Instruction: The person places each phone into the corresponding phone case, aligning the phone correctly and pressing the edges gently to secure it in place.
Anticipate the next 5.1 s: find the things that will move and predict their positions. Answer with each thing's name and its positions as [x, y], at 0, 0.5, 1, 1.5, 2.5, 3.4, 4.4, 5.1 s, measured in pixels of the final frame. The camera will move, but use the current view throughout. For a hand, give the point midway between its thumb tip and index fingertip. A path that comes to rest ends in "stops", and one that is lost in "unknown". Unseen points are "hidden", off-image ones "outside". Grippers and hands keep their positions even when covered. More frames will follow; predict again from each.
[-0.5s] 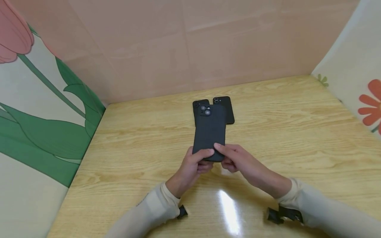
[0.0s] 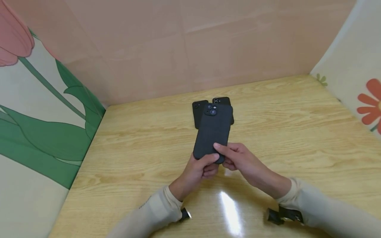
phone in black case: [213, 132] [215, 137] [205, 141] [198, 138] [201, 141] [229, 160] [212, 145] [209, 149]
left hand: [228, 157] [207, 149] [217, 154] [210, 150] [216, 154] [224, 174] [211, 143] [221, 151]
right hand: [227, 152] [238, 139] [230, 153] [233, 152] [232, 154] [249, 129] [224, 151] [233, 150]

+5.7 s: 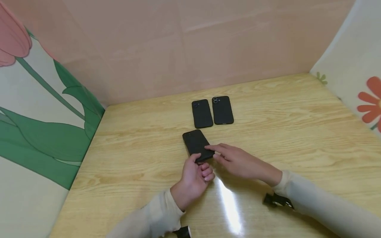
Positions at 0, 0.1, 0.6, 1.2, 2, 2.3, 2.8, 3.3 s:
phone in black case: [198, 145] [198, 145] [195, 144] [191, 144] [184, 121] [185, 117] [186, 116] hidden
left hand: [214, 156] [216, 160] [224, 157] [211, 160] [198, 131] [200, 128] [200, 127] unknown
right hand: [220, 151] [220, 151] [221, 153] [225, 155] [228, 167] [228, 168] [229, 148] unknown

